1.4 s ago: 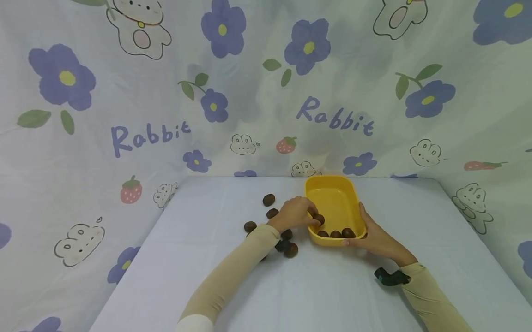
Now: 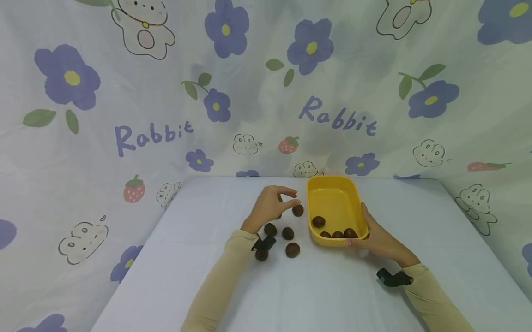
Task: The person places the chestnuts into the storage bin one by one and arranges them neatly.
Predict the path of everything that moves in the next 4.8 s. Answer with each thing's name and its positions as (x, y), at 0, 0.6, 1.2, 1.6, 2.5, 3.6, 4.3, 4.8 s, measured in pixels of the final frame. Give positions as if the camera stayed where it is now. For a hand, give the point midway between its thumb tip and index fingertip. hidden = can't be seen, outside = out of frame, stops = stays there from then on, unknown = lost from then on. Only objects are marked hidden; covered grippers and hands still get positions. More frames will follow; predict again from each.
brown chestnut: (252, 226) (252, 226) (252, 226) (252, 225) (251, 218) (267, 199) (300, 200) (319, 208)
left hand: (291, 200) (249, 192) (238, 217) (241, 227) (243, 222) (257, 203) (290, 204) (310, 211)

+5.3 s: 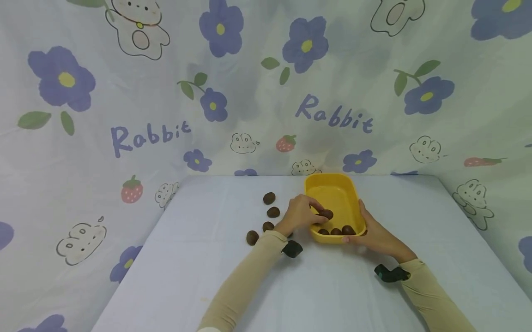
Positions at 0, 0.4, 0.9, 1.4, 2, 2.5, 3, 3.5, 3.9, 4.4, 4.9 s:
brown chestnut: (274, 212) (274, 212) (274, 212) (274, 212) (274, 212) (274, 212) (274, 211) (274, 208) (284, 201) (298, 197) (307, 193)
left hand: (318, 217) (320, 222) (320, 222) (280, 195) (265, 209) (265, 213) (265, 214) (264, 210) (275, 204) (288, 199) (297, 196)

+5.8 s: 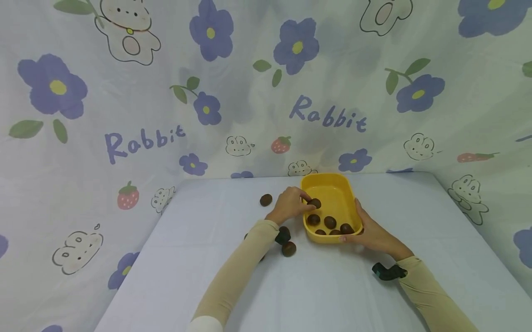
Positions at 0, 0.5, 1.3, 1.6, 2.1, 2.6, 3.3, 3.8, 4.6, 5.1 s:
brown chestnut: (314, 204) (314, 208) (317, 215) stops
brown chestnut: (266, 200) (266, 200) (266, 200) (266, 200) (266, 200) (266, 200) (265, 200) (267, 197) (289, 181) (302, 180)
left hand: (305, 206) (306, 210) (308, 216) (308, 208) (268, 177) (254, 186) (256, 200) (258, 199) (279, 183) (293, 182)

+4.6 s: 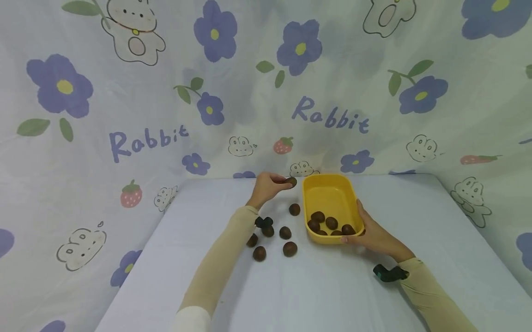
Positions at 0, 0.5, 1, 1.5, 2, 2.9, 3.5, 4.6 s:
brown chestnut: (291, 182) (304, 180) (314, 186) (315, 191) (314, 196) stops
left hand: (281, 184) (295, 182) (304, 189) (306, 193) (305, 200) (298, 188) (244, 213) (241, 242)

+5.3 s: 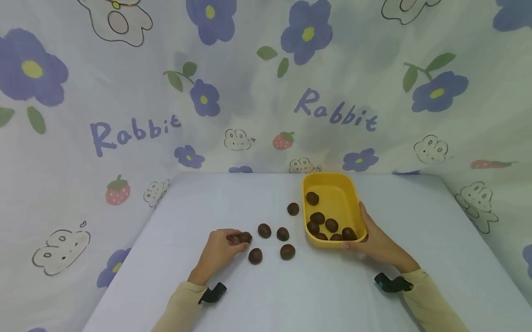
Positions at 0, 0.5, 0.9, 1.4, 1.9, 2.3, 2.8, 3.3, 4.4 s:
brown chestnut: (245, 238) (245, 231) (262, 214) (287, 202) (305, 197) (312, 200) (315, 205) (315, 207) (314, 210)
left hand: (236, 242) (235, 235) (251, 218) (278, 205) (295, 200) (303, 201) (306, 206) (307, 211) (308, 211)

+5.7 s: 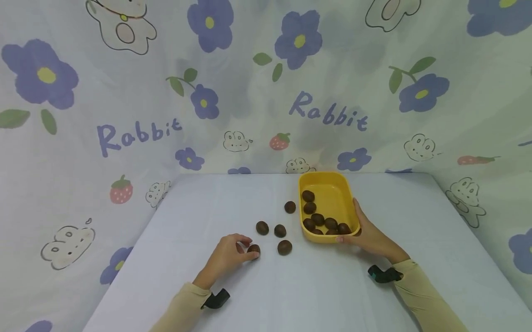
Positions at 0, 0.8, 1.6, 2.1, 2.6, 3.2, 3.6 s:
brown chestnut: (254, 251) (253, 251) (267, 233) (286, 219) (306, 211) (323, 216) (323, 222)
left hand: (246, 251) (246, 256) (259, 237) (277, 222) (298, 214) (314, 220) (316, 225)

